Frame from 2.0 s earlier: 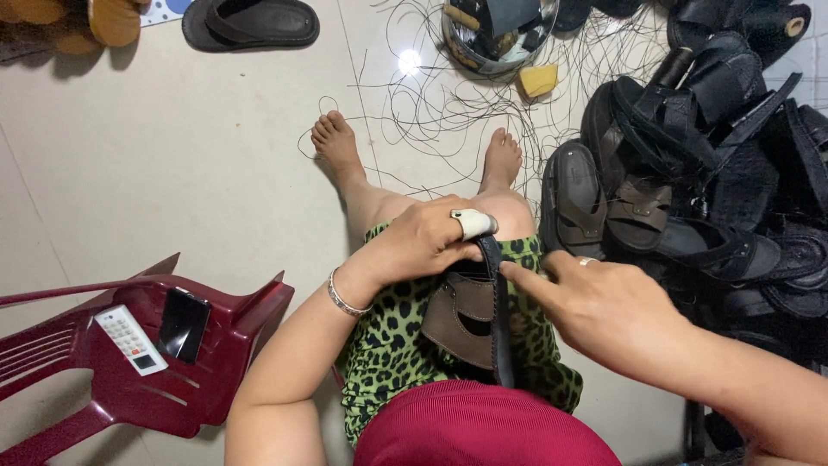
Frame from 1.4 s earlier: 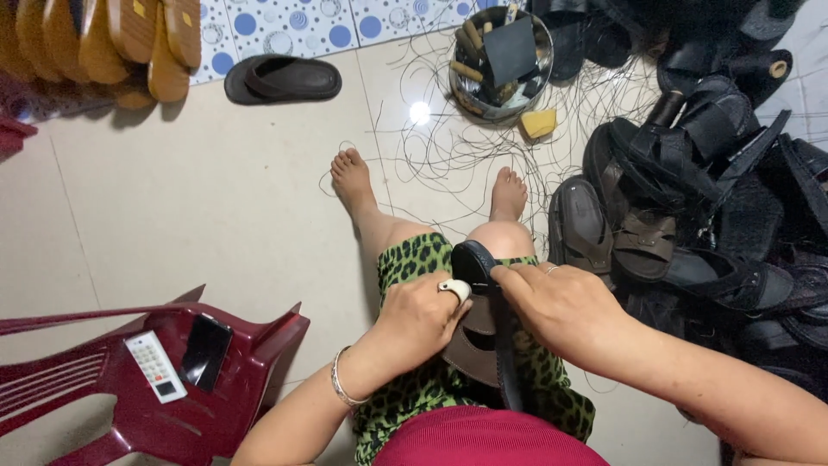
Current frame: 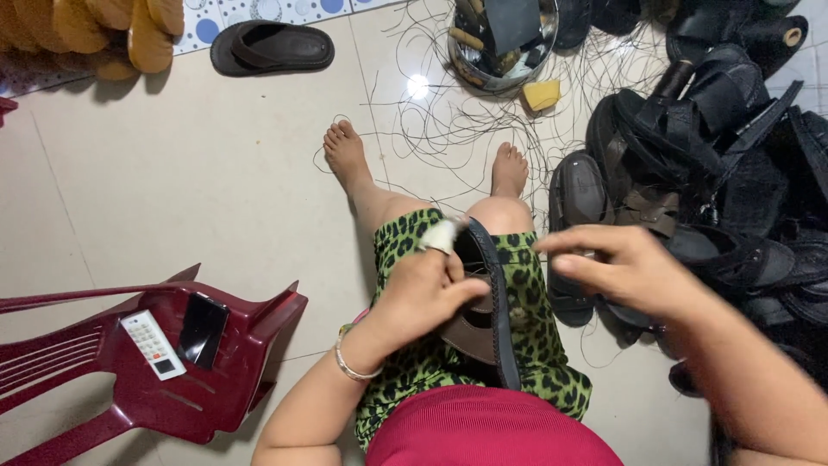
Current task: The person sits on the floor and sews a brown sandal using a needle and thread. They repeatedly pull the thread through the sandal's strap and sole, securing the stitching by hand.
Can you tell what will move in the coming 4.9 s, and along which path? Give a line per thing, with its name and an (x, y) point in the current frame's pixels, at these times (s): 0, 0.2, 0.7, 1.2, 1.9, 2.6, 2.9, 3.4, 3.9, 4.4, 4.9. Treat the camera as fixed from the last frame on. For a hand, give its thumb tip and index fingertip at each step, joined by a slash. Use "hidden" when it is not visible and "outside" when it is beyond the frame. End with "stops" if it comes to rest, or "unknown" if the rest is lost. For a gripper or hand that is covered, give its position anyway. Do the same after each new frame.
sewing awl needle: (549, 259) (529, 295) (751, 165) (527, 277) (550, 236) (516, 259) (498, 258) (497, 259) (578, 259) (539, 294) hidden
dark sewing thread: (476, 269) (499, 271) (583, 210) (393, 193) (520, 244) hidden hidden hidden (532, 258) (501, 271) (576, 238)
left hand: (479, 277)/(457, 284) (447, 245)/(454, 238) (423, 275)/(434, 266) (309, 163)/(356, 127) (372, 256)/(379, 248) (484, 249)/(489, 225) (491, 246)/(483, 227) (478, 299)/(489, 280) (473, 264)/(470, 254) (449, 242)/(446, 232) (425, 303)/(412, 320)
right hand: (561, 273)/(545, 250) (537, 293)/(536, 312) (716, 154)/(709, 163) (518, 290)/(511, 280) (550, 267)/(520, 204) (575, 282)/(516, 259) (525, 269)/(520, 258) (515, 262)/(511, 252) (585, 273)/(559, 229) (542, 294)/(510, 296) unknown

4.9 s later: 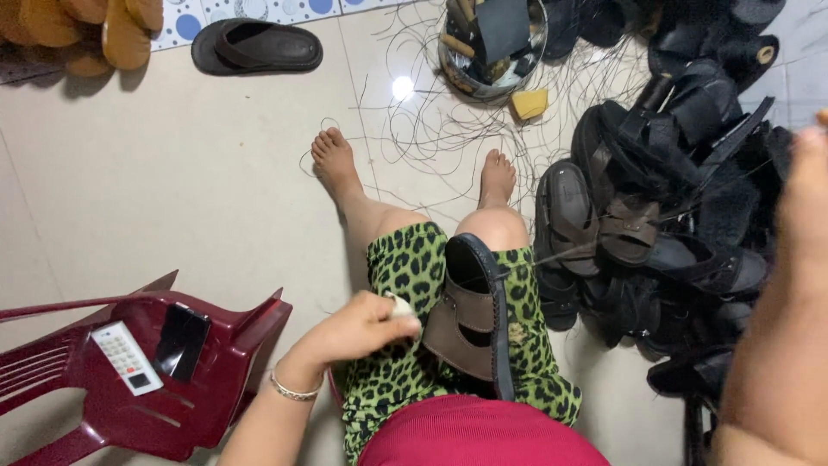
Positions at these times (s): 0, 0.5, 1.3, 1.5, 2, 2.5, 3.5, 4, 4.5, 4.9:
sewing awl needle: hidden hidden (496, 275) (496, 272) (505, 264) (493, 267) (487, 264) (557, 254) (500, 286) (509, 284)
dark sewing thread: (569, 251) (394, 210) (469, 279) hidden hidden hidden (462, 267) (509, 264) (557, 239) (595, 220)
left hand: (419, 316)/(406, 333) (302, 124)/(341, 130) (324, 238)/(312, 228) (443, 250)/(447, 233) (484, 252)/(463, 239) (480, 268)/(452, 259) (454, 268)/(464, 256) (497, 282)/(477, 263) (457, 262)/(440, 290) (436, 312)/(430, 329)

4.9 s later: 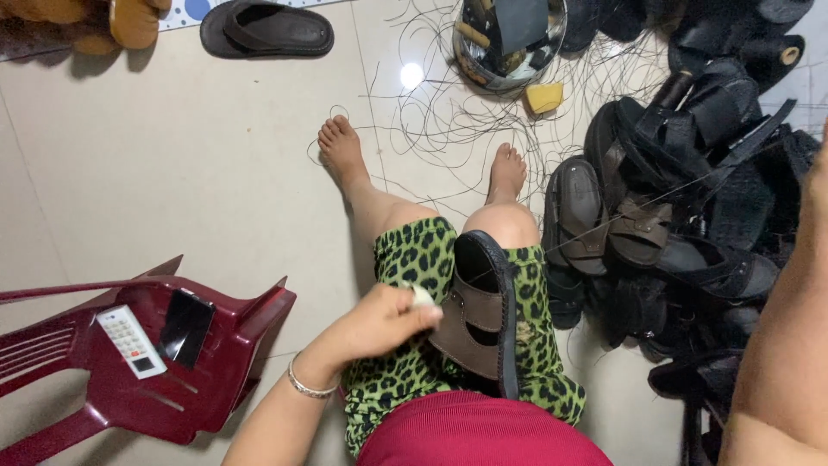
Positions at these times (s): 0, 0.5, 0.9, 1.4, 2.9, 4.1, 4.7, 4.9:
brown sandal with black sole: (479, 315) (479, 315) (479, 315) (484, 314) (548, 386) (548, 303) (567, 307) (567, 305)
sewing awl needle: (519, 286) (531, 284) (549, 240) hidden hidden (623, 322) (605, 312) (605, 313)
dark sewing thread: (608, 223) (414, 200) (511, 246) hidden hidden hidden hidden hidden
left hand: (442, 311)/(435, 328) (327, 101)/(378, 94) (366, 145)/(393, 157) (305, 319)/(287, 319) (350, 370)/(349, 371) (431, 342)/(426, 351) (591, 298)/(613, 263) (596, 299)/(607, 261)
right hand: (814, 118)/(797, 116) (527, 277)/(525, 290) (558, 197)/(551, 247) (477, 258)/(472, 213) (561, 333)/(555, 295) (596, 311)/(621, 260) (631, 337)/(610, 313) (633, 336)/(610, 313)

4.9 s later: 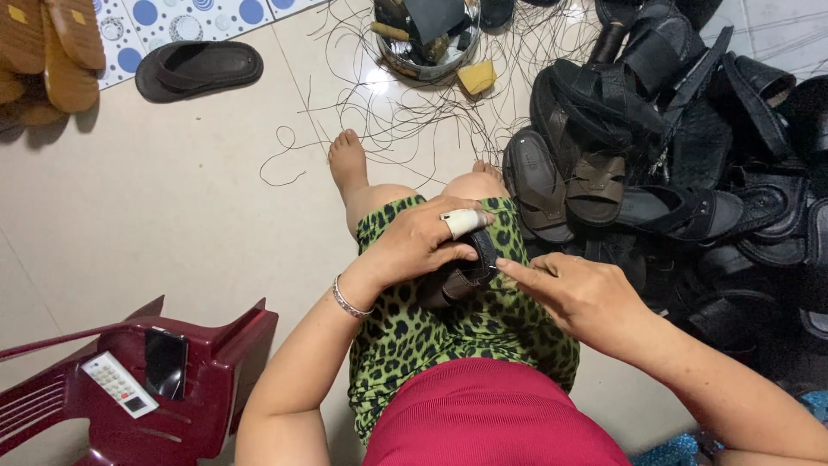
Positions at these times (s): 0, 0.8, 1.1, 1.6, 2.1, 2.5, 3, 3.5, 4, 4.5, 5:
brown sandal with black sole: (462, 267) (463, 262) (467, 255) (473, 252) (473, 256) (470, 252) (469, 251) (464, 246) (475, 256) (469, 261) (465, 265)
sewing awl needle: (501, 268) (503, 258) (487, 259) (501, 269) (642, 259) (500, 270) (500, 271) (489, 268) (495, 271) (544, 282) (576, 304)
dark sewing thread: hidden hidden hidden hidden hidden (474, 278) (472, 279) (486, 279) (501, 278) (516, 278) (502, 270)
left hand: (481, 256)/(488, 218) (486, 247)/(480, 213) (484, 258)/(468, 239) (488, 304)/(491, 296) (460, 260)/(458, 252) (468, 285)/(456, 245) (465, 277)/(448, 239) (469, 259)/(468, 256) (481, 270)/(471, 282) (451, 266)/(448, 220) (471, 276)/(472, 241)
right hand: (528, 285)/(504, 267) (532, 277)/(503, 256) (507, 273)/(499, 257) (513, 278)/(500, 254) (632, 281)/(610, 240) (529, 282)/(508, 271) (533, 275)/(510, 269) (517, 270)/(504, 263) (526, 285)/(499, 268) (589, 301)/(537, 260) (592, 280)/(581, 292)

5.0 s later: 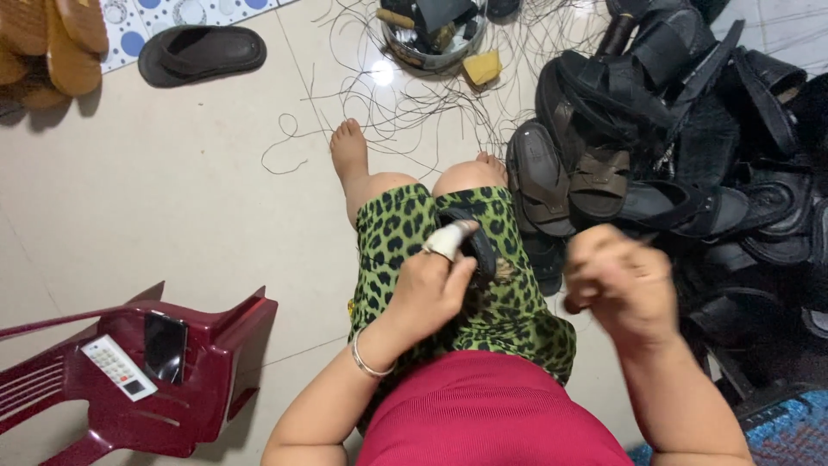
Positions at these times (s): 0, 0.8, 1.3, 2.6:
sewing awl needle: (577, 291) (522, 269) hidden (561, 217)
dark sewing thread: (504, 256) (483, 243) hidden (539, 201)
left hand: (473, 262)/(475, 226) (460, 220)/(456, 217) (444, 265)/(450, 242) (401, 250)/(397, 239)
right hand: (595, 268)/(582, 280) (525, 248)/(525, 268) (536, 219)/(529, 226) (527, 238)/(522, 185)

